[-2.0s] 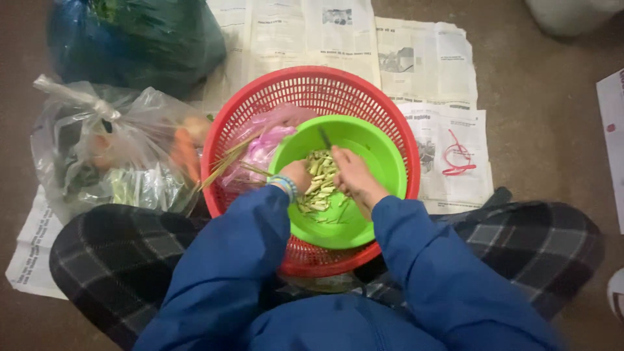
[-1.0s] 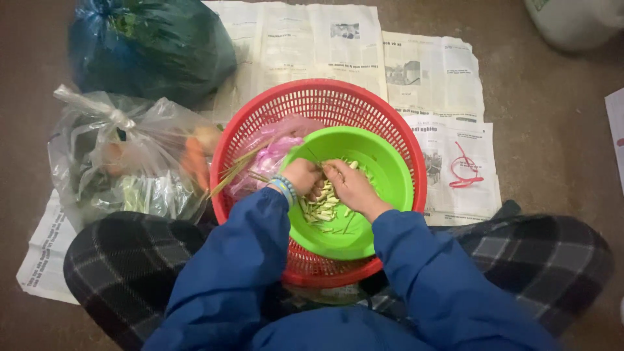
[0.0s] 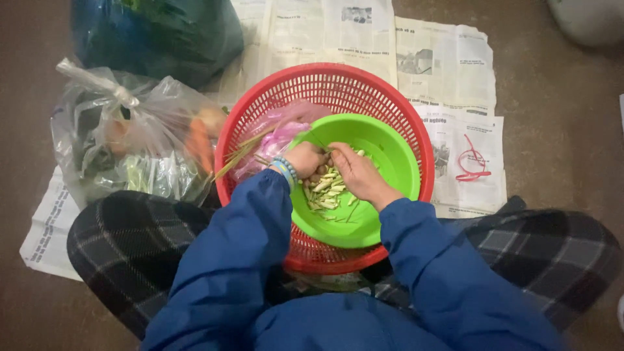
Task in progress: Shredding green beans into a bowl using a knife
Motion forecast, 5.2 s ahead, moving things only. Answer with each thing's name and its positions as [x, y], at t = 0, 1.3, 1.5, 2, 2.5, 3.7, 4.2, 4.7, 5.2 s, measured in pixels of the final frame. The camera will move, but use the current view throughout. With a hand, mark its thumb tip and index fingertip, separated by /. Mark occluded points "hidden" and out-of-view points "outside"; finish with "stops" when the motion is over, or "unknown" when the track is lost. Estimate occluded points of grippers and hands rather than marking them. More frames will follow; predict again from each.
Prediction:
knife with wooden handle: [330, 154] [352, 150] [345, 158] [333, 162] [328, 163] [358, 162] [330, 160] [335, 153] [350, 165]
bunch of lemongrass stalks: [265, 163] [291, 170] [280, 166] [322, 162] [324, 162] hidden hidden hidden hidden
left hand: [327, 160]/[327, 165] [326, 164]/[327, 163] [323, 161]/[324, 164] [323, 167]/[322, 171] [325, 170]/[322, 173] [340, 175]/[328, 163] [332, 167]/[329, 172] [327, 168]/[326, 166] [321, 176]/[321, 176]
right hand: [334, 154]/[324, 148] [352, 145]/[347, 144] [341, 158]/[342, 150] [328, 163]/[331, 154] [332, 165]/[330, 155] [341, 156]/[345, 164] [332, 163]/[331, 159] [339, 156]/[333, 143] [349, 146]/[341, 162]

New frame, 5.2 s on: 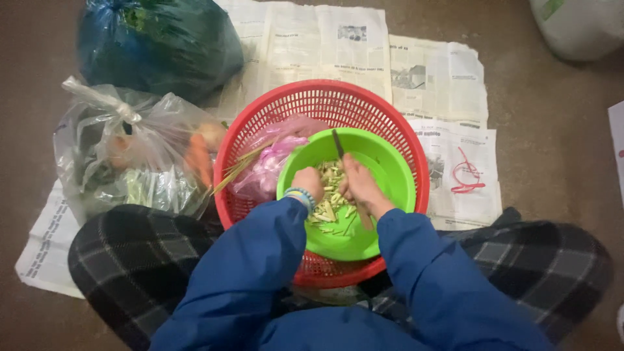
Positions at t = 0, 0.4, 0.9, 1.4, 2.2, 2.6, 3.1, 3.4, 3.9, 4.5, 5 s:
knife with wooden handle: [348, 173] [355, 167] [349, 161] [334, 173] [334, 167] [342, 165] [332, 174] [344, 172] [343, 171] [354, 169] [350, 165]
bunch of long lemongrass stalks: [246, 160] [246, 160] [246, 160] [246, 160] [246, 160] [246, 160] [246, 160] [246, 160] [254, 151] [253, 128] [313, 182]
left hand: [319, 184]/[319, 184] [324, 178]/[325, 179] [329, 180]/[331, 184] [334, 186]/[334, 193] [336, 188]/[335, 190] [325, 186]/[329, 179] [333, 188]/[338, 184] [313, 169]/[308, 156] [272, 157]/[266, 143] [236, 141]/[229, 145] [319, 191]/[319, 186]
right hand: [347, 154]/[339, 170] [340, 161]/[346, 162] [347, 158]/[346, 178] [329, 174]/[333, 183] [333, 167]/[337, 183] [342, 161]/[342, 161] [328, 175]/[330, 180] [342, 167]/[349, 173] [337, 168]/[343, 170] [349, 152]/[344, 164] [340, 165]/[341, 175]

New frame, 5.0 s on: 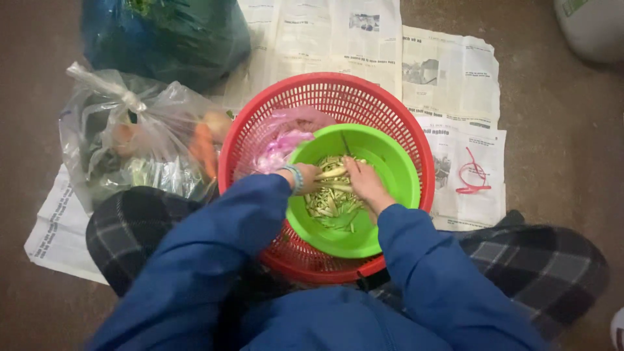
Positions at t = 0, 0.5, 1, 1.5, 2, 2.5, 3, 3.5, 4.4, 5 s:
knife with wooden handle: [350, 161] [346, 162] [349, 162] [347, 163] [333, 169] [330, 172] [347, 163] [343, 159] [329, 170] [373, 167]
bunch of long lemongrass stalks: [312, 177] [320, 188] [320, 193] [321, 196] [320, 197] [319, 201] [320, 197] [317, 196] [315, 200] [307, 190]
left hand: [319, 186]/[319, 181] [332, 173]/[328, 172] [321, 171]/[316, 175] [323, 175]/[318, 178] [325, 180]/[321, 180] [334, 177]/[327, 179] [326, 178]/[320, 180] [325, 171]/[323, 175] [327, 184]/[325, 187] [331, 181]/[324, 160]
right hand: [340, 161]/[341, 171] [345, 168]/[343, 162] [348, 160]/[351, 160] [340, 163]/[346, 158] [337, 173]/[338, 158] [333, 175]/[327, 167] [342, 162]/[344, 158] [344, 159]/[343, 158] [331, 171]/[329, 160] [374, 147]/[373, 155]

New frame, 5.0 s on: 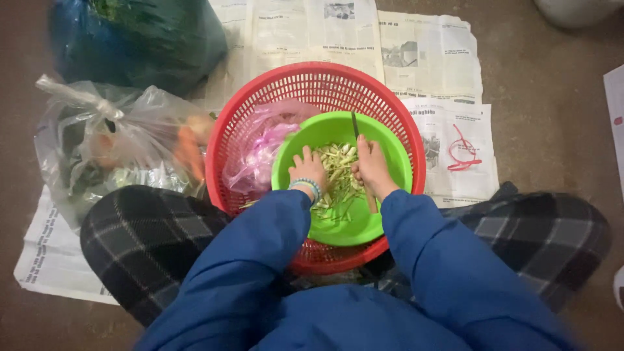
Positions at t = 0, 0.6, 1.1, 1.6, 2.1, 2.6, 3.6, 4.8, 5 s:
knife with wooden handle: [362, 157] [341, 152] [344, 150] [347, 153] [343, 149] [358, 150] [324, 156] [324, 160] [334, 163]
bunch of long lemongrass stalks: [297, 185] [284, 171] [283, 176] [270, 187] [270, 185] [270, 182] [263, 188] [260, 188] [262, 196]
left hand: [321, 175]/[312, 154] [310, 166]/[313, 166] [309, 163]/[309, 167] [322, 164]/[327, 172] [333, 173]/[335, 181] [317, 169]/[317, 170] [328, 177]/[329, 175] [325, 175]/[321, 184] [315, 177]/[317, 177]
right hand: [361, 137]/[361, 145] [340, 154]/[340, 149] [339, 145]/[347, 143] [345, 137]/[343, 154] [336, 142]/[339, 159] [335, 149]/[346, 156] [323, 153]/[324, 163] [323, 159]/[322, 163] [334, 161]/[333, 158]

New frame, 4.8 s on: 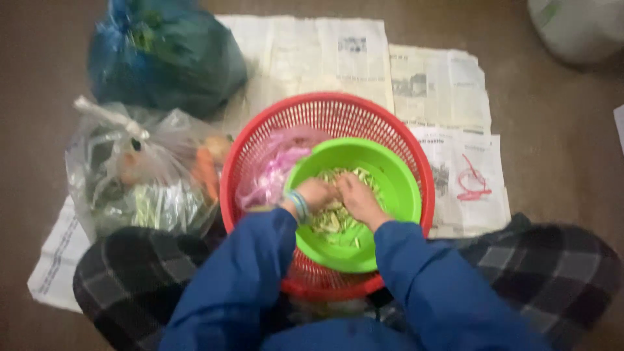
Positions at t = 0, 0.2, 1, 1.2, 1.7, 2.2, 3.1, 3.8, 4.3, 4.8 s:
knife with wooden handle: [338, 180] [348, 184] [343, 190] [332, 191] [332, 194] [329, 187] [356, 177] [340, 182] [343, 182] [332, 189]
left hand: [339, 195]/[334, 203] [328, 197]/[331, 197] [337, 211]/[339, 214] [329, 208]/[325, 211] [325, 202]/[322, 204] [323, 199]/[323, 197] [324, 199]/[320, 204] [322, 199]/[317, 203] [331, 193]/[330, 198] [323, 192]/[324, 197]
right hand: [338, 180]/[337, 184] [348, 182]/[347, 179] [335, 191]/[342, 200] [333, 193]/[333, 186] [330, 197]/[333, 201] [329, 191]/[331, 196] [352, 178]/[353, 186] [332, 185]/[339, 181] [345, 181]/[345, 187] [333, 187]/[330, 192]

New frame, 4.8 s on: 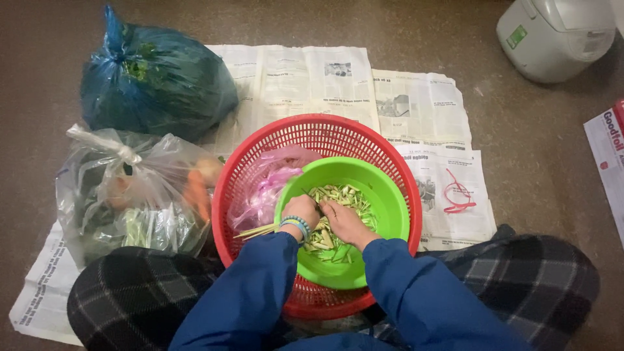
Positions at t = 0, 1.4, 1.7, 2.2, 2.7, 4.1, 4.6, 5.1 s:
knife with wooden handle: [322, 206] [356, 195] [350, 194] [334, 191] [324, 195] [319, 191] [345, 189] [353, 189]
left hand: [313, 209]/[314, 213] [313, 210]/[311, 207] [312, 203]/[312, 206] [324, 205]/[327, 213] [311, 209]/[307, 212] [314, 207]/[323, 205] [324, 205]/[326, 199] [322, 203]/[326, 207]
right hand: [323, 203]/[320, 208] [340, 191]/[339, 185] [341, 182]/[336, 189] [330, 185]/[331, 197] [324, 193]/[325, 185] [324, 192]/[318, 183] [346, 180]/[342, 188] [338, 186]/[338, 188]

